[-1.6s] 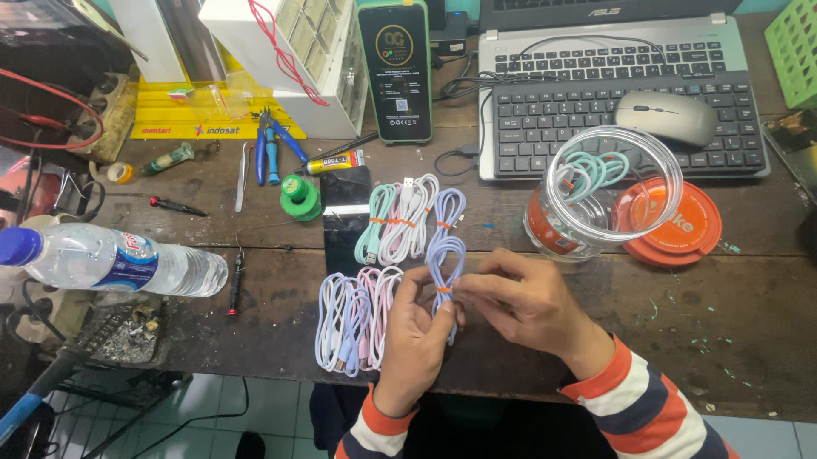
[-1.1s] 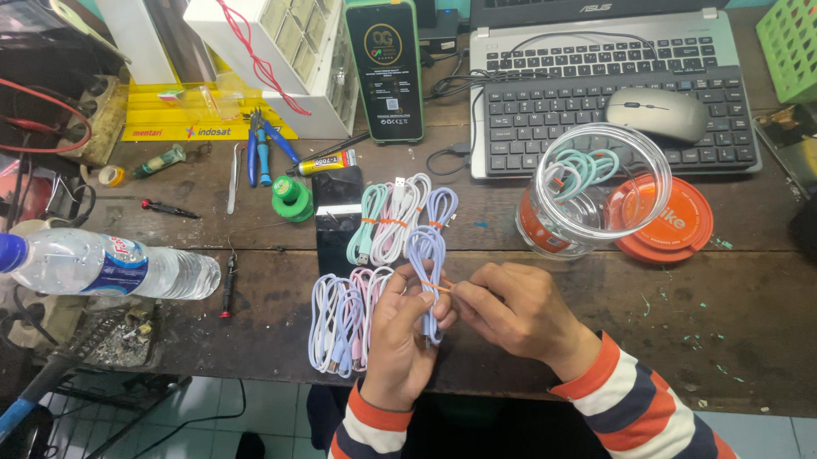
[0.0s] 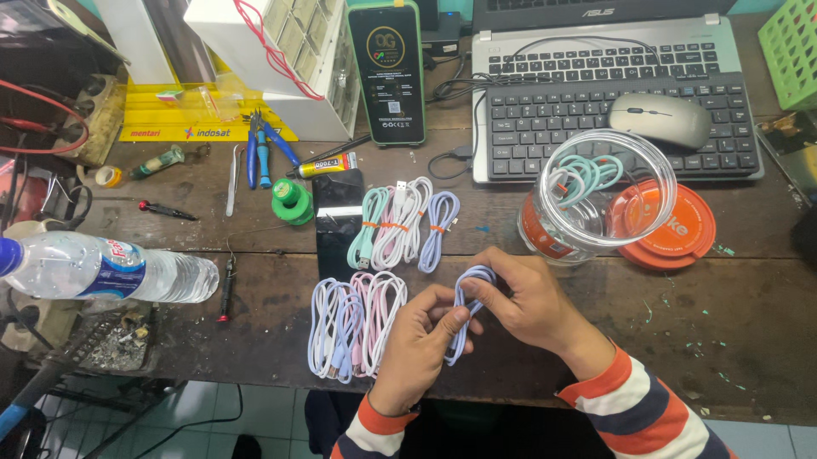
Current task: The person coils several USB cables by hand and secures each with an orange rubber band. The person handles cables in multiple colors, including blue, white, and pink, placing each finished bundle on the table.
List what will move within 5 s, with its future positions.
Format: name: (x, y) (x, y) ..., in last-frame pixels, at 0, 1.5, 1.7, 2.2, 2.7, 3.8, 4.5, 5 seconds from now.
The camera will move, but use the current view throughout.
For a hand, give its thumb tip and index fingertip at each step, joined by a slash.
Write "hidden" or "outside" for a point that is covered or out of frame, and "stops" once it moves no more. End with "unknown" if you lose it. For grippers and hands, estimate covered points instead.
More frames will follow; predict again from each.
blue USB cable: (465, 309) (451, 288) (411, 240) (459, 228) stops
white USB cable: (386, 316) (386, 316) (386, 316) (386, 316) (386, 316) (398, 331) (461, 300) (441, 293)
left hand: (468, 307)/(472, 306) (451, 305)/(443, 276) (420, 251)/(417, 236) (465, 226)/(448, 207) (426, 332)/(382, 313) (388, 345)/(380, 338) (457, 321)/(436, 294) (440, 291)/(436, 276)
right hand: (465, 284)/(470, 283) (488, 271)/(474, 244) (478, 286)/(473, 281) (480, 285)/(485, 294) (475, 282)/(493, 286) (476, 278)/(477, 277) (476, 287)/(459, 271) (472, 279)/(482, 276)

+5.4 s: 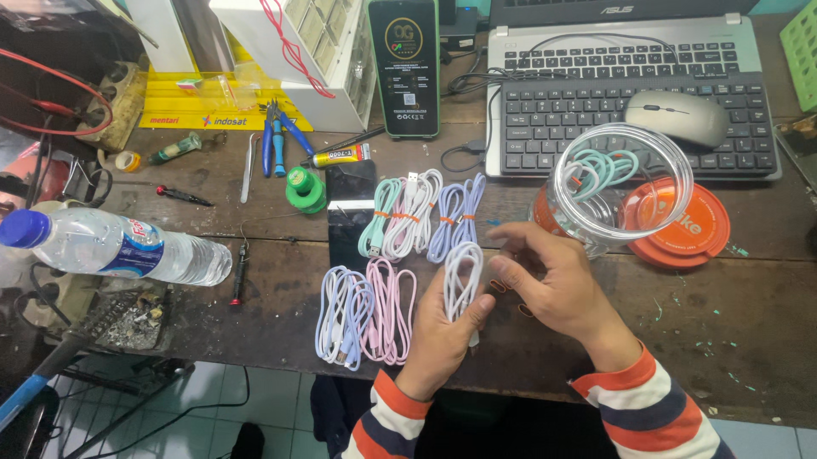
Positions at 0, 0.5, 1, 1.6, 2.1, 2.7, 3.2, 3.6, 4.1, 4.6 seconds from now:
white USB cable: (462, 288) (471, 307) (472, 308) (452, 295) (434, 286) (440, 283) (444, 285) (475, 323) (478, 307) (477, 300)
left hand: (492, 296)/(479, 268) (464, 307)/(490, 307) (469, 308)/(491, 288) (439, 289)/(465, 281) (432, 287)/(449, 265) (443, 288)/(446, 262) (450, 286)/(456, 270) (478, 336)/(495, 326) (489, 333)/(490, 312) (483, 324)/(496, 321)
right hand: (495, 261)/(491, 239) (486, 267)/(480, 245) (481, 273)/(484, 265) (475, 289)/(486, 279) (471, 316)/(482, 298) (473, 301)/(491, 298) (474, 312)/(475, 310) (477, 300)/(480, 292) (483, 283)/(478, 246) (480, 286)/(472, 274)

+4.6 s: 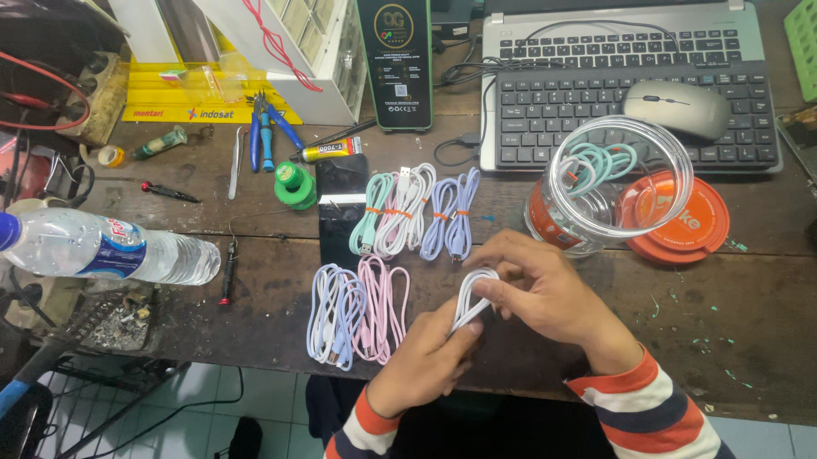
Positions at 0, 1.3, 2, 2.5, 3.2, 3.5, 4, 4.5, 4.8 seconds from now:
white USB cable: (471, 303) (458, 314) (468, 311) (464, 306) (464, 301) (466, 315) (473, 348) (469, 332) (483, 347)
left hand: (478, 323)/(492, 320) (458, 340)/(482, 308) (459, 322)/(475, 320) (460, 313)/(469, 313) (477, 326)/(474, 309) (444, 306)/(486, 328) (466, 347)/(502, 350) (478, 324)/(490, 364) (472, 345)/(513, 348)
right hand: (476, 285)/(467, 272) (464, 325)/(458, 310) (476, 315)/(483, 311) (466, 316)/(457, 259) (488, 264)/(478, 231) (478, 276)/(467, 277) (478, 307)/(463, 307) (467, 311)/(452, 277) (477, 318)/(469, 310)

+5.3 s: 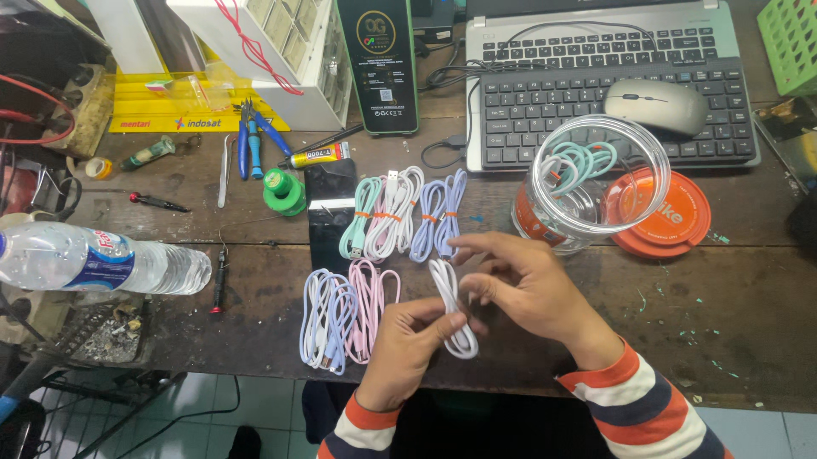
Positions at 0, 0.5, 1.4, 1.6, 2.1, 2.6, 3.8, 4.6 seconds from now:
white USB cable: (453, 310) (463, 280) (414, 262) (416, 262) (424, 266) (438, 269) (427, 284) (435, 291)
orange rubber band: hidden hidden hidden (510, 313) (492, 303) (464, 268) (459, 271) (471, 272)
left hand: (466, 315)/(479, 321) (474, 284)/(479, 279) (427, 262)/(437, 263) (430, 263)/(438, 262) (436, 264)/(450, 267) (450, 275)/(456, 270) (433, 290)/(450, 291) (449, 301)/(461, 302)
right hand: (466, 278)/(451, 242) (466, 279)/(473, 276) (487, 302)/(471, 294) (531, 317)/(518, 311) (495, 309)/(495, 309) (460, 262)/(458, 266) (478, 256)/(474, 266) (480, 261)/(482, 271)

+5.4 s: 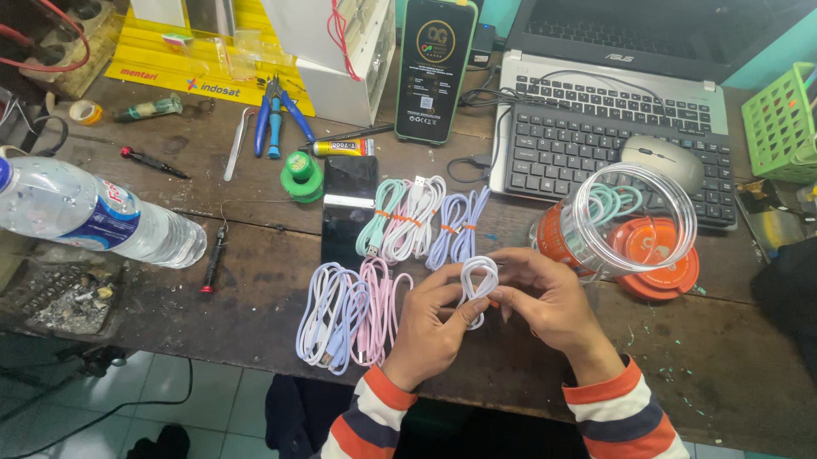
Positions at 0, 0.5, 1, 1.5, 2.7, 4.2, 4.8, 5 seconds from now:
white USB cable: (477, 291) (477, 300) (446, 308) (466, 317) (466, 296) (493, 299) (480, 262) (495, 287)
orange rubber band: (495, 296) (496, 303) (488, 316) (501, 333) (492, 295) (503, 297) (477, 262) (493, 291)
left hand: (486, 300)/(493, 292) (492, 315)/(500, 311) (449, 319)/(464, 330) (473, 329)/(485, 339) (478, 299)/(496, 301) (478, 313)/(472, 317) (458, 294)/(468, 279) (485, 295)/(483, 293)
right hand: (492, 292)/(490, 260) (504, 287)/(503, 263) (517, 305)/(496, 317) (504, 326)/(497, 339) (498, 307)/(487, 284) (492, 319)/(495, 289) (487, 328)/(507, 266) (500, 340)/(513, 255)

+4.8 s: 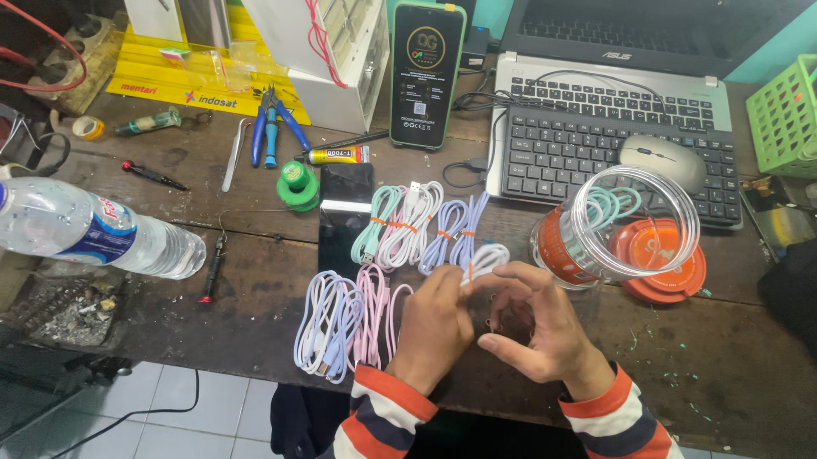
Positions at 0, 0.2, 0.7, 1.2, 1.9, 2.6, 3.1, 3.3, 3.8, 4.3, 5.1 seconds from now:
white USB cable: (475, 270) (491, 296) (466, 282) (496, 305) (478, 291) (468, 283) (473, 283) (476, 286) (413, 238) (435, 201) (435, 225)
orange rubber band: (471, 272) (488, 301) (461, 293) (491, 302) (475, 294) (466, 287) (473, 283) (476, 287) (415, 239) (436, 203) (436, 218)
left hand: (454, 304)/(463, 288) (480, 305)/(479, 302) (450, 295)/(460, 286) (480, 309)/(486, 297) (488, 304)/(477, 273) (460, 286)/(465, 277) (475, 301)/(468, 291) (478, 304)/(474, 296) (403, 255)/(403, 255) (438, 221)/(427, 219) (388, 352)/(375, 341)
right hand: (482, 339)/(499, 276) (494, 352)/(504, 265) (535, 356)/(523, 236) (509, 326)/(521, 252) (504, 278)/(497, 260) (519, 273)/(512, 240) (489, 281)/(484, 283) (481, 294)/(476, 290) stops

